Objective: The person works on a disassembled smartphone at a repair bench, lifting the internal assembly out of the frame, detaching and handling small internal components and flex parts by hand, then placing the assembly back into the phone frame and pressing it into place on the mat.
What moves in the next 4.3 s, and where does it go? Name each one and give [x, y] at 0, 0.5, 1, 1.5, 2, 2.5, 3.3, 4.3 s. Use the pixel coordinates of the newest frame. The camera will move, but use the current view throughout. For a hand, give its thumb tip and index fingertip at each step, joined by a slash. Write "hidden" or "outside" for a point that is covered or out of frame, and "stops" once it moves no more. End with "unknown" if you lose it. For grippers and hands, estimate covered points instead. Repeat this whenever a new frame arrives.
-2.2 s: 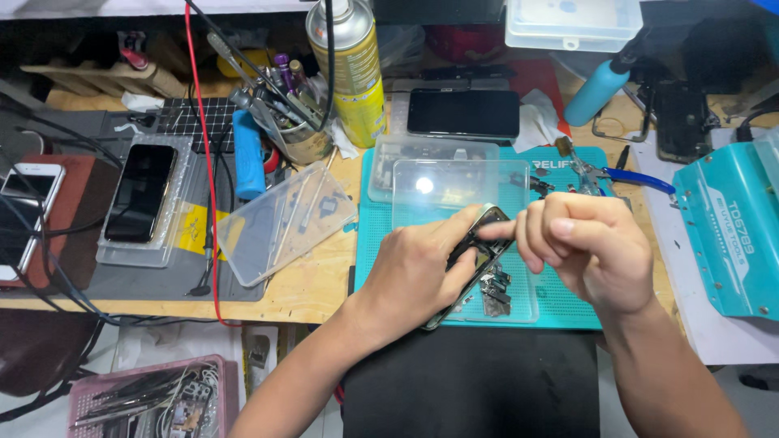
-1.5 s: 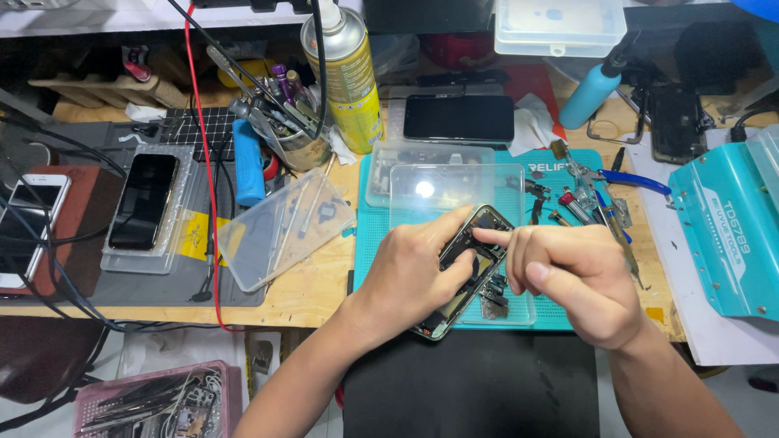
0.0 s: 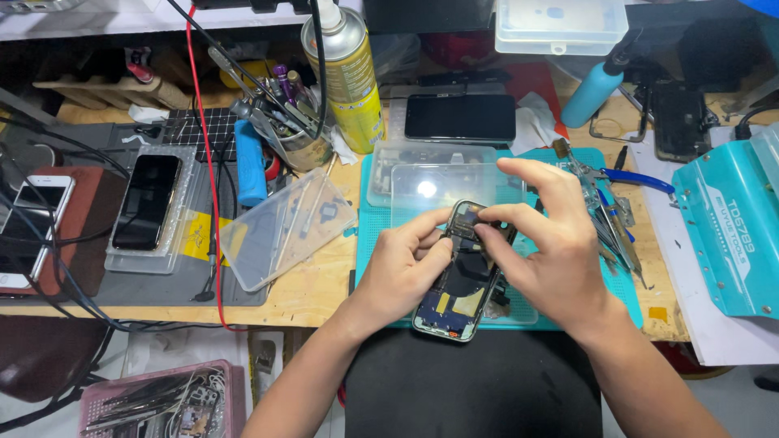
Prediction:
open smartphone frame: [461, 273] [470, 272] [469, 268] [466, 270] [464, 267] [467, 284] [454, 243] [442, 263]
phone logic board: [459, 237] [458, 250] [450, 261] [452, 261] [452, 258] [455, 272] [464, 240] [527, 234]
left hand: [449, 243]/[468, 214] [453, 248]/[469, 217] [448, 244]/[459, 207] [446, 241]/[463, 213] [443, 240]/[462, 211] [450, 244]/[472, 224] [425, 214]/[437, 191] [437, 226]/[440, 216]
right hand: [482, 229]/[489, 211] [482, 247]/[482, 228] [450, 297]/[449, 198] [459, 293]/[442, 196] [457, 289]/[442, 198] [469, 249]/[453, 190] [464, 274]/[480, 221] [567, 219]/[561, 206]

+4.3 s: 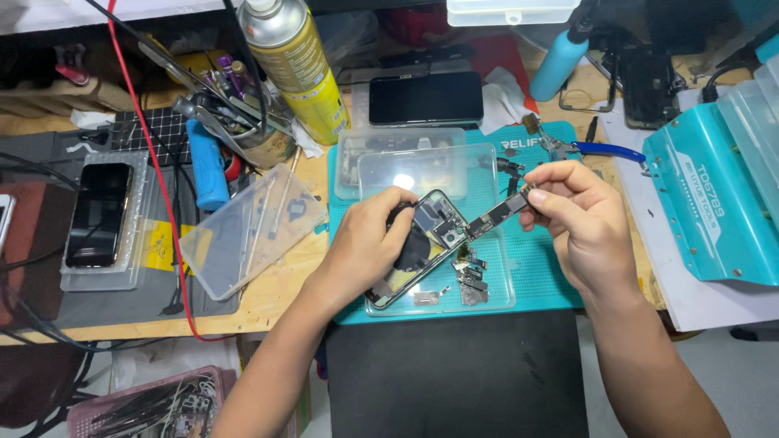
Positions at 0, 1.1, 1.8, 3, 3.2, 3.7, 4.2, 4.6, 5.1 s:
open smartphone frame: [414, 251] [397, 218] stops
phone logic board: [502, 212] [463, 233] [455, 227] [450, 228] [453, 230] [433, 260] [440, 268] [441, 258] [441, 245]
left hand: [411, 211]/[413, 201] [446, 250]/[445, 219] [448, 250]/[443, 221] [452, 264]/[441, 241] [454, 265]/[445, 246] [429, 252]/[428, 246] [446, 267]/[437, 251] [443, 269]/[426, 249] [441, 258]/[433, 235]
right hand: [540, 193]/[533, 181] [511, 230]/[495, 207] [471, 240]/[486, 171] [470, 251]/[470, 234] [470, 243]/[469, 235] [466, 248]/[479, 224] [472, 247]/[486, 230] [474, 257]/[497, 240] [469, 251]/[490, 232]

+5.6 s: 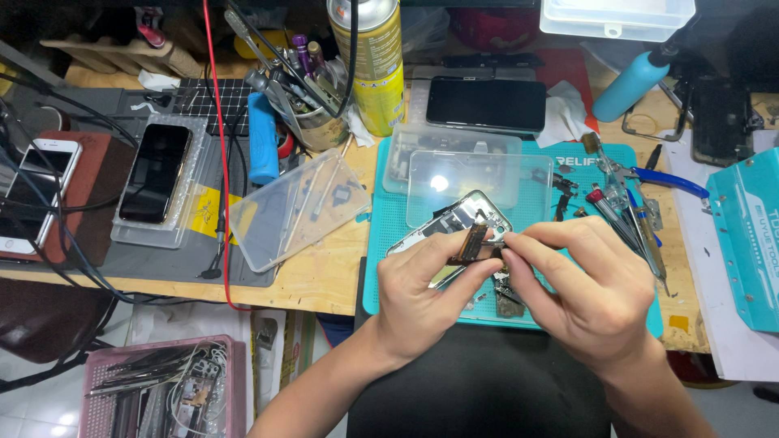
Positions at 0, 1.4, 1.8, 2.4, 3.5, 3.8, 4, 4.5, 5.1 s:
phone logic board: [480, 245] [487, 247] [482, 234] [484, 228] [499, 240] [498, 237] [491, 235] [485, 230] [480, 231]
left hand: [495, 266]/[486, 233] [485, 267]/[492, 239] [480, 246]/[494, 224] [480, 238]/[488, 222] [498, 266]/[506, 222] [498, 264]/[503, 219] [487, 256]/[491, 227] [482, 245]/[486, 226] [480, 243]/[482, 216]
right hand: [508, 251]/[517, 236] [552, 234]/[558, 234] [575, 249]/[582, 257] [512, 251]/[511, 227] [512, 247]/[519, 240] [513, 249]/[519, 238] [533, 250]/[541, 249] [519, 257]/[515, 233] [521, 286]/[530, 285]

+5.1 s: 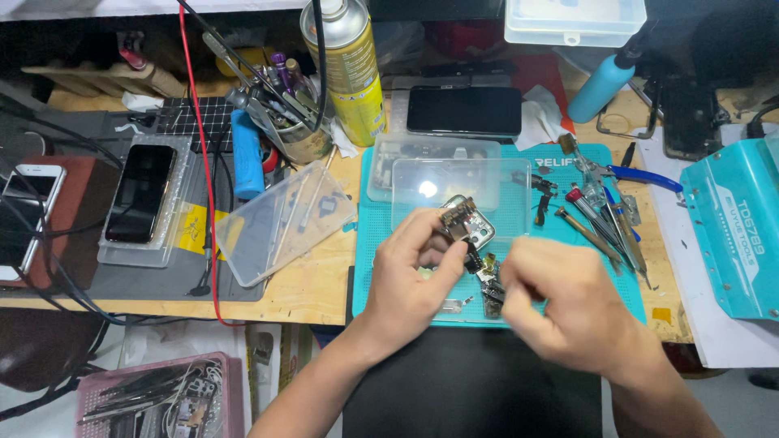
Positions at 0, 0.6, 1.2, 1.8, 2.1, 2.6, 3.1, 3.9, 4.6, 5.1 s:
phone logic board: [464, 236] [459, 238] [456, 220] [476, 256] [482, 275] [482, 297] [484, 296] [469, 249] [474, 268] [475, 265]
left hand: [465, 247]/[465, 221] [465, 250]/[468, 237] [468, 233]/[465, 206] [476, 265]/[470, 234] [478, 285]/[472, 264] [495, 307]/[489, 285] [494, 303]/[486, 281] [467, 258]/[472, 223] [484, 279]/[476, 263] [481, 280]/[480, 263]
right hand: [507, 287]/[515, 287] [480, 277]/[486, 265] [467, 273]/[485, 241] [514, 265]/[516, 245] [514, 278]/[518, 256] [516, 295]/[522, 278] [516, 294]/[525, 273] [524, 271]/[513, 259] [503, 281]/[506, 263] [510, 278]/[509, 260]

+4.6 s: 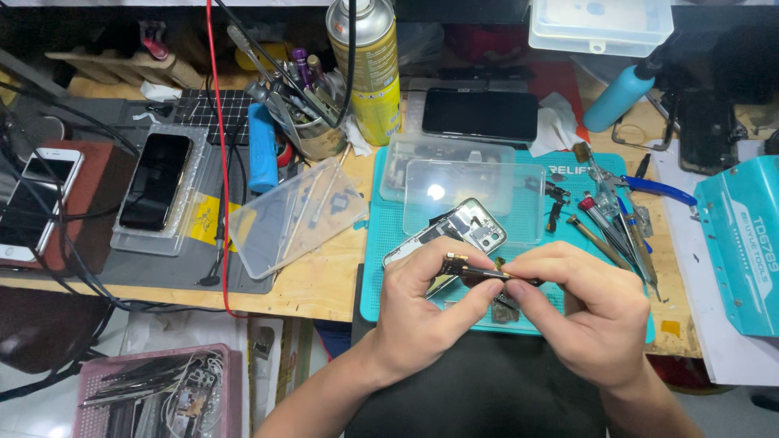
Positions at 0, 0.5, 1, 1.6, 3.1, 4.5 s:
open smartphone frame: [448, 237] [448, 237] [448, 237] [448, 237] [445, 249] [480, 224]
phone logic board: [484, 271] [486, 268] [487, 254] [488, 253] [548, 224] [585, 228]
left hand: [494, 282]/[487, 266] [491, 283]/[490, 266] [495, 277]/[481, 236] [494, 275]/[481, 231] [435, 238]/[424, 204] [452, 229]/[466, 194]
right hand: [512, 285]/[516, 268] [520, 283]/[519, 265] [515, 267]/[508, 266] [515, 271]/[510, 267] [548, 242]/[557, 236] [576, 251]/[556, 227]

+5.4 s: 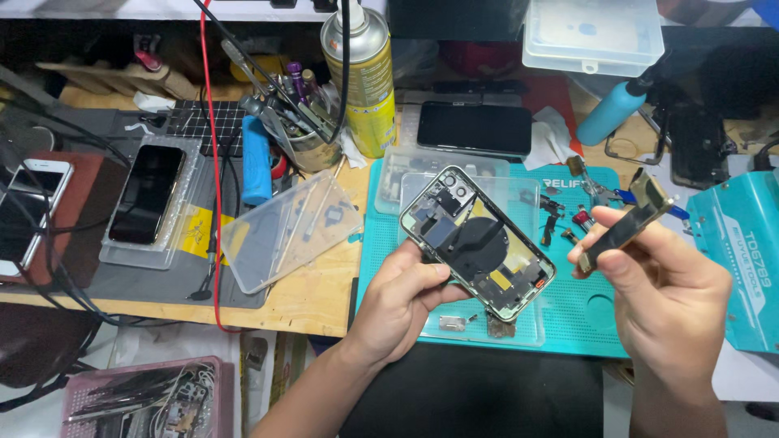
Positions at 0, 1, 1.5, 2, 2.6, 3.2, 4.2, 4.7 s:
open smartphone frame: [477, 243] [475, 233] [473, 229] [470, 227] [425, 264] [438, 287] [436, 286] [428, 282]
phone logic board: [624, 226] [467, 257] [465, 263] [476, 262] [525, 243] [522, 263] [516, 264] [516, 268]
left hand: [439, 267]/[462, 230] [455, 273]/[469, 247] [448, 270]/[461, 246] [444, 264]/[461, 229] [413, 259]/[432, 207] [436, 260]/[458, 243] [425, 271]/[435, 235] [424, 320]/[439, 236]
right hand: [602, 253]/[603, 211] [478, 289]/[492, 276] [482, 295]/[494, 283] [496, 300]/[509, 283] [528, 269]/[540, 249] [530, 286]/[540, 267] [525, 288]/[535, 268] [517, 312]/[519, 298]

